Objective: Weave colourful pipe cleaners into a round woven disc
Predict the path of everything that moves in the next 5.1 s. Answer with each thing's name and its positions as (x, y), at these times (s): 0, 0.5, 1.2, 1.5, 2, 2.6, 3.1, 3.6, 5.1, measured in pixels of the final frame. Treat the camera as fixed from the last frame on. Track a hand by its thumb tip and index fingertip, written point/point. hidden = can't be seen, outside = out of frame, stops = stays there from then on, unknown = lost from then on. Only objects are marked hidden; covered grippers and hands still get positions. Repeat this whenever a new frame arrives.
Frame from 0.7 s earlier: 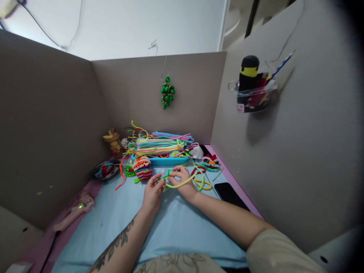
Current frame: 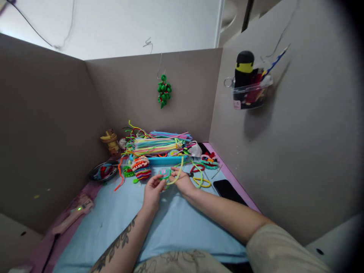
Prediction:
yellow pipe cleaner: (179, 174) (175, 169) (172, 168) (171, 170) (173, 163) (170, 163) (174, 160) (169, 161) (172, 163)
left hand: (166, 180)/(163, 176) (155, 175)/(152, 172) (161, 178)/(158, 173) (161, 178)/(158, 174) (163, 179)/(160, 174) (164, 179)/(161, 175) (164, 180)/(160, 175) (165, 181)/(162, 176) (159, 177)/(153, 178)
right hand: (169, 176)/(170, 178) (173, 168)/(167, 171) (167, 177)/(167, 175) (165, 180)/(167, 176) (167, 175)/(168, 176) (169, 173)/(171, 175) (171, 172)/(173, 171) (173, 171)/(175, 172) (176, 169)/(174, 161)

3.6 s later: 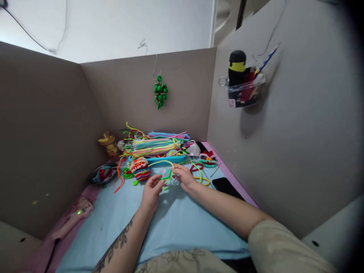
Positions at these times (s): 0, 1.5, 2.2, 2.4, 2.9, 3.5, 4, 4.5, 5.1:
round woven pipe cleaner disc: (167, 175) (164, 176) (160, 173) (160, 173) (162, 172) (163, 172) (160, 171) (157, 171) (161, 172)
yellow pipe cleaner: (167, 162) (171, 164) (175, 163) (175, 164) (176, 174) (178, 176) (170, 168) (154, 194) (167, 197)
left hand: (164, 181)/(161, 177) (158, 178)/(153, 180) (158, 177)/(152, 180) (159, 178)/(153, 180) (162, 180)/(156, 181) (163, 181)/(158, 183) (161, 180)/(155, 181) (158, 178)/(153, 180) (162, 181)/(157, 182)
right hand: (172, 171)/(174, 172) (175, 170)/(173, 162) (179, 161)/(176, 160) (177, 162)/(175, 161) (169, 173)/(172, 174) (164, 191)/(164, 179) (168, 177)/(170, 176) (162, 212)/(155, 215) (166, 178)/(169, 176)

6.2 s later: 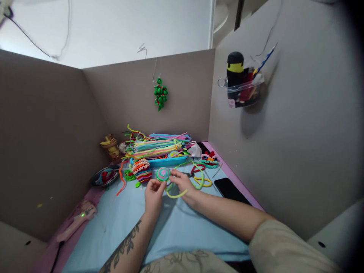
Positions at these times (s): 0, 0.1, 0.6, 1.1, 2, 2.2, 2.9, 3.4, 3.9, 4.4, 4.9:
yellow pipe cleaner: (174, 196) (176, 198) (184, 192) (185, 181) (173, 162) (174, 164) (170, 162) (180, 166) (182, 168) (187, 171) (186, 169)
left hand: (166, 182)/(160, 185) (166, 183)/(160, 185) (166, 182)/(160, 185) (162, 180)/(157, 183) (161, 180)/(154, 183) (163, 181)/(157, 181) (157, 179)/(153, 178) (158, 179)/(154, 177) (157, 178)/(158, 175) (155, 177)/(157, 174) (155, 177)/(155, 176)

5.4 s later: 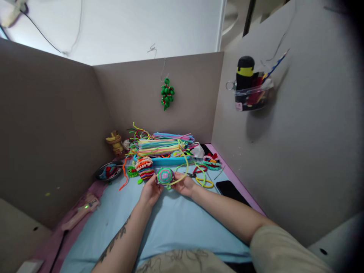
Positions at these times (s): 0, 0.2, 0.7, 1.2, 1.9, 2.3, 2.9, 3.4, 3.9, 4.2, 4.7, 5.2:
yellow pipe cleaner: (187, 168) (186, 166) (184, 163) (180, 162) (177, 162) (176, 162) (180, 162) (179, 161) (174, 164) (174, 164) (175, 163) (178, 161)
left hand: (157, 174)/(158, 174) (158, 174)/(158, 173) (165, 179)/(162, 177) (162, 177)/(161, 177) (170, 184)/(169, 181) (171, 184)/(172, 184) (171, 185)/(172, 186) (165, 179)/(161, 172) (173, 187)/(169, 173) (173, 187)/(169, 177) (172, 185)/(167, 174) (170, 180)/(163, 176)
right hand: (173, 175)/(172, 174) (173, 177)/(173, 174) (175, 176)/(176, 172) (175, 176)/(175, 172) (176, 175)/(177, 171) (175, 175)/(176, 171) (172, 175)/(172, 173) (173, 173)/(173, 175) (170, 179)/(171, 180) (171, 177)/(173, 179) (173, 172)/(176, 173) (176, 170)/(178, 170)

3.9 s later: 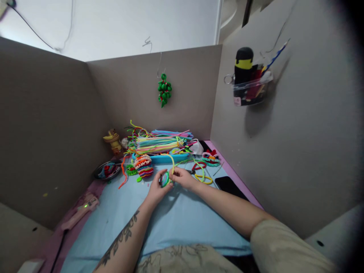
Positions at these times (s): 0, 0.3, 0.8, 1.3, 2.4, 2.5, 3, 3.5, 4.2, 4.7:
round woven pipe cleaner disc: (165, 179) (166, 180) (168, 176) (168, 169) (163, 175) (163, 176) (164, 177) (166, 178) (174, 189) (173, 187)
yellow pipe cleaner: (173, 162) (173, 162) (174, 160) (177, 158) (159, 162) (164, 160) (156, 164) (160, 161) (183, 176) (177, 179)
left hand: (172, 184)/(167, 171) (172, 184)/(168, 174) (171, 182)/(165, 171) (168, 177)/(161, 174) (161, 175)/(158, 168) (161, 175)/(158, 169) (164, 177)/(161, 171) (167, 178)/(162, 169) (172, 190)/(175, 177) (171, 186)/(172, 177)
right hand: (169, 176)/(170, 178) (169, 174)/(172, 176) (172, 170)/(175, 170) (174, 167)/(177, 167) (171, 173)/(170, 171) (170, 176)/(169, 176) (168, 178)/(170, 179) (172, 170)/(173, 167) (174, 174)/(172, 173) (175, 169)/(172, 168)

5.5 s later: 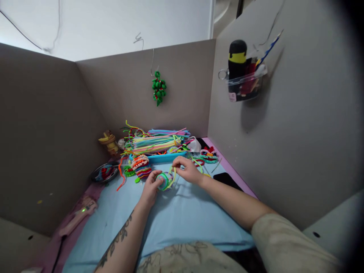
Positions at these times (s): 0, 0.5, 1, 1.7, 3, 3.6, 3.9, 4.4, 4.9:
yellow pipe cleaner: (173, 174) (176, 179) (170, 178) (170, 177) (179, 181) (178, 178) (180, 173) (174, 170) (172, 169)
left hand: (164, 178)/(161, 173) (169, 184)/(167, 176) (161, 177)/(158, 171) (159, 176)/(158, 171) (161, 177)/(159, 172) (163, 178)/(160, 172) stops
right hand: (175, 169)/(173, 169) (171, 176)/(172, 173) (169, 186)/(162, 171) (168, 179)/(170, 179) (167, 180)/(166, 175) (167, 184)/(168, 178) (167, 185)/(170, 183) (167, 179)/(169, 179) (169, 180)/(167, 178)

